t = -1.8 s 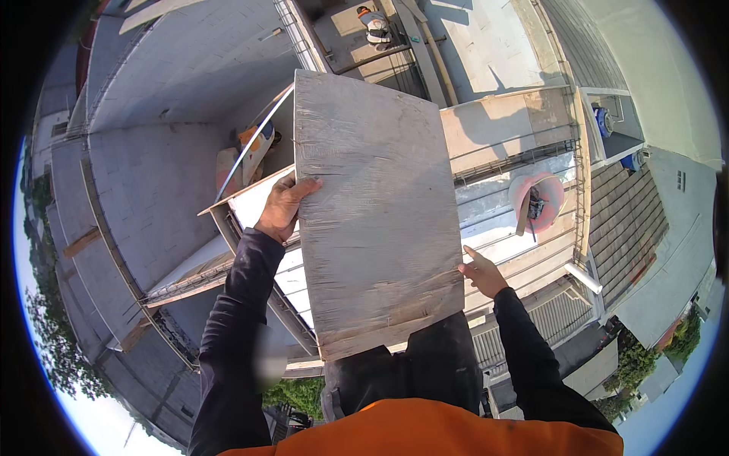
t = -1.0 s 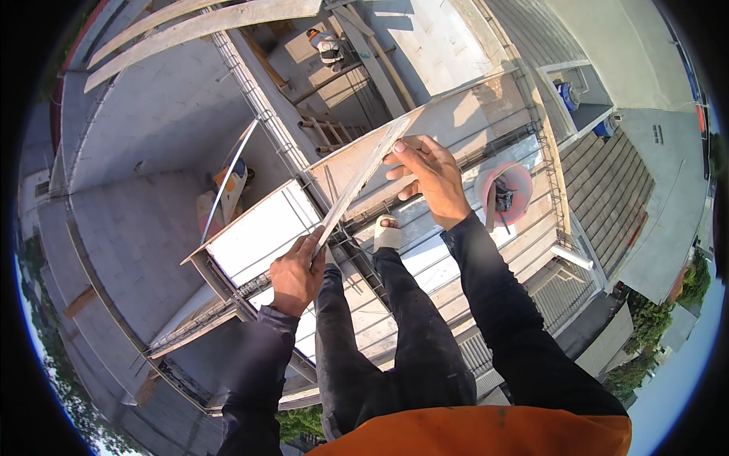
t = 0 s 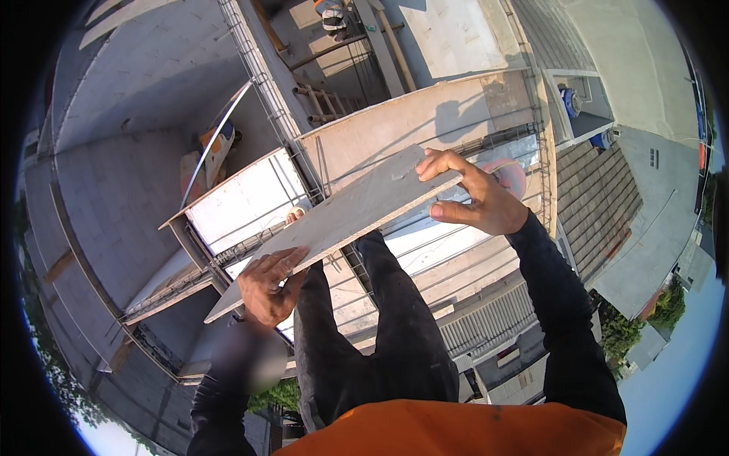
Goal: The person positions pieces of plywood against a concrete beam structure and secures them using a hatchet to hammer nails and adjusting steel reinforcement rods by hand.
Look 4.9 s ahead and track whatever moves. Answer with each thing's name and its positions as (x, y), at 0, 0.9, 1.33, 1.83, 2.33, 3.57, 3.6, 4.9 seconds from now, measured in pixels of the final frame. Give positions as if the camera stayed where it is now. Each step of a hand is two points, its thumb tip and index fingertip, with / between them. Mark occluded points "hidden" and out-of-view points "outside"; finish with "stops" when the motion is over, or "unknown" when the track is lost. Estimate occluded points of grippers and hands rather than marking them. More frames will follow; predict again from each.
weathered plywood sheet: (339, 226) (311, 156) (311, 148) (311, 151) (308, 148) (299, 148) (300, 148) (307, 161)
wooden-handled hatchet: (477, 205) (477, 205) (477, 205) (477, 205) (477, 205) (393, 154) stops
left hand: (302, 274)/(306, 247) (280, 161)/(278, 146) (273, 159)/(269, 151) (272, 159)/(269, 150) (271, 144)/(267, 127) (307, 130)/(285, 117) (308, 129)/(285, 117) (319, 138)/(299, 123)
right hand: (433, 214)/(423, 182) (381, 135)/(378, 127) (361, 126)/(351, 119) (367, 131)/(363, 121) (461, 169)/(472, 166) (379, 157)/(389, 148) (380, 157)/(389, 148) (382, 163)/(402, 149)

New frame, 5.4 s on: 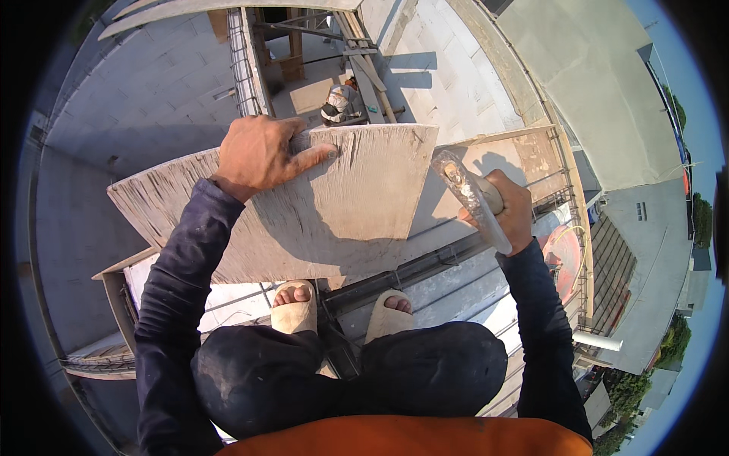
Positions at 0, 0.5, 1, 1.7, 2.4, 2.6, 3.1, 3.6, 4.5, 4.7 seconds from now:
weathered plywood sheet: (294, 207) (294, 211) (289, 205) (244, 227) (270, 256) (272, 255) (272, 259) (272, 253) (259, 250) (281, 259)
wooden-handled hatchet: (476, 196) (482, 203) (465, 187) (449, 190) (364, 172) (358, 163) (357, 169) (386, 184) (406, 232) (409, 242)
left hand: (326, 153)/(293, 133) (329, 155)/(295, 135) (327, 144)/(289, 128) (261, 132)/(235, 145) (295, 176)/(268, 189) (297, 177)/(271, 194) (296, 178)/(270, 190) (292, 175)/(270, 184) (234, 214)/(203, 213) (243, 233)/(200, 216)
right hand: (467, 201)/(482, 191) (464, 206)/(485, 195) (455, 200)/(481, 183) (445, 191)/(441, 206) (370, 185)/(381, 177) (364, 181)/(375, 172) (362, 185)/(374, 173) (386, 200)/(400, 191) (325, 169)/(314, 183) (401, 154)/(392, 163)

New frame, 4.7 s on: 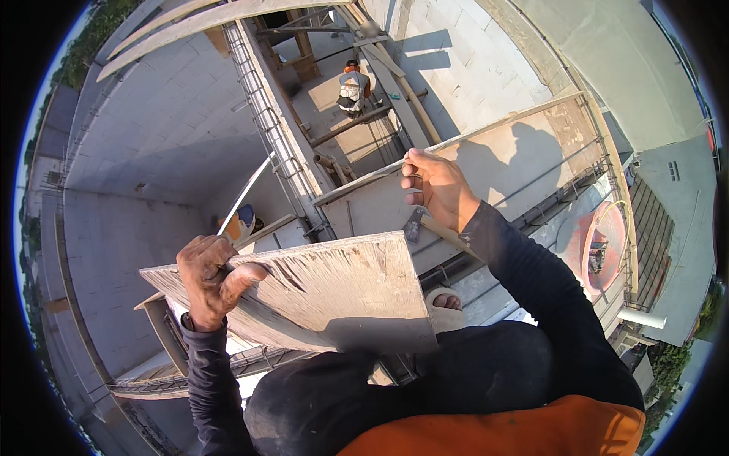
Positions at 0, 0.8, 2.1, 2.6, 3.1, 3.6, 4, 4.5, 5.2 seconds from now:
weathered plywood sheet: (308, 294) (309, 304) (313, 267) (304, 224) (276, 255) (254, 263) (246, 265) (246, 266) (211, 298)
wooden-handled hatchet: (442, 231) (442, 231) hidden (468, 210) (445, 116) (390, 95) (319, 93) (325, 59) (341, 100)
left hand: (262, 281)/(218, 268) (206, 255)/(198, 256) (239, 221)/(227, 226) (219, 199)/(205, 207) (256, 210)/(226, 206) (245, 212)/(215, 214) (259, 197)/(228, 198) (255, 195)/(229, 194) (174, 226)/(179, 196)
right hand: (411, 151)/(404, 163) (621, 243)/(618, 240) (431, 241)/(446, 217) (464, 214)/(469, 214) (449, 155)/(439, 160) (393, 145)/(415, 123) (365, 124)/(405, 67) (362, 128)/(393, 82) (353, 137)/(373, 106)

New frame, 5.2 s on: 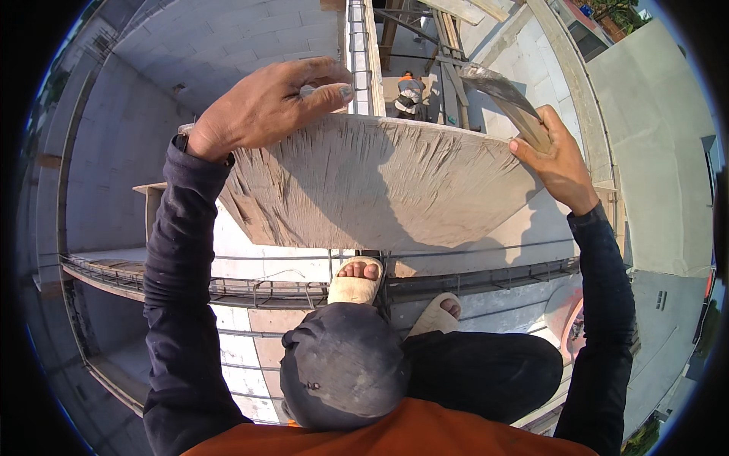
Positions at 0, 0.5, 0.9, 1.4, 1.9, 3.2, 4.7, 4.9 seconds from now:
weathered plywood sheet: (359, 185) (347, 190) (339, 191) (330, 189) (298, 198) (301, 182) (356, 169) (359, 167)
wooden-handled hatchet: (518, 114) (502, 139) (475, 123) (432, 127) (384, 84) (270, 91) outside outside
left hand: (347, 99)/(340, 81) (325, 128)/(301, 119) (325, 129)/(296, 123) (322, 125)/(298, 124) (209, 118)/(199, 100) (189, 130)/(234, 133) (212, 85)/(262, 111) (212, 79)/(265, 102)
right hand: (511, 142)/(527, 131) (509, 157)/(496, 163) (464, 156)/(466, 154) (454, 165)/(468, 136) (410, 124)/(421, 94) (259, 71)/(290, 59) outside/(477, 85) outside/(486, 90)

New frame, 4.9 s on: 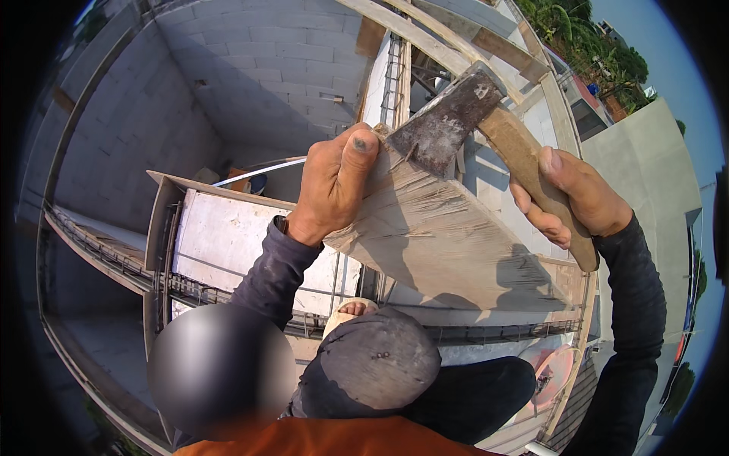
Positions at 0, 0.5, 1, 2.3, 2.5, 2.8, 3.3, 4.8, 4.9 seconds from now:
weathered plywood sheet: (439, 234) (448, 244) (444, 236) (430, 234) (427, 228) (425, 234) (444, 228) (483, 223) (481, 225)
wooden-handled hatchet: (513, 146) (505, 161) (506, 147) (506, 176) (571, 153) (504, 179) (511, 238) (533, 197) (533, 198)
left hand: (363, 135)/(371, 161) (382, 119)/(395, 139) (386, 114)/(399, 131) (398, 105)/(397, 111) (397, 107)/(399, 125) (401, 108)/(407, 116) (414, 106)/(420, 117) (479, 96)/(471, 102) (479, 96)/(469, 98)
right hand: (542, 142)/(527, 207) (515, 205)/(548, 189) (520, 201)/(537, 187) (504, 210)/(526, 169) (537, 201)/(554, 159) (496, 207)/(511, 175) (537, 216)/(494, 215) (520, 201)/(510, 208) (520, 208)/(516, 206)

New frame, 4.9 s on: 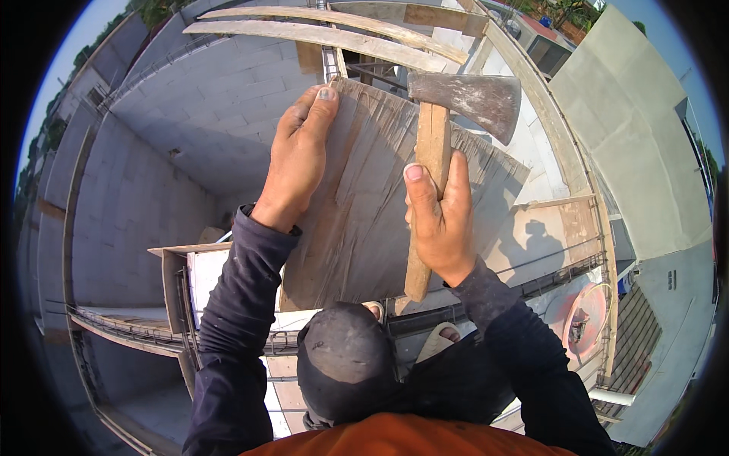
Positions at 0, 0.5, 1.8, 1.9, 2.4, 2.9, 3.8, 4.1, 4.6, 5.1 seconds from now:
weathered plywood sheet: (387, 199) (382, 209) (375, 216) (370, 211) (376, 221) (375, 206) (374, 204) (375, 199) (380, 206) (379, 206)
wooden-handled hatchet: (435, 152) (451, 129) (446, 159) (421, 186) (430, 163) (442, 73) (457, 45) (448, 79) (453, 114) (468, 131)
left hand: (330, 89)/(342, 92) (326, 97)/(343, 95) (327, 111)/(333, 103) (326, 111)/(336, 102) (330, 117)/(339, 104) (338, 115)/(346, 97) (346, 114)/(352, 94) (347, 117)/(345, 96) (356, 130)/(357, 97) (364, 136)/(369, 97)
right hand: (417, 168)/(426, 167) (438, 177)/(451, 129) (426, 183)/(452, 139) (415, 214)/(437, 160) (424, 188)/(446, 154) (443, 90)/(449, 98) (439, 81)/(459, 79) (434, 106)/(457, 88) (447, 141)/(467, 99) (466, 155)/(487, 118)

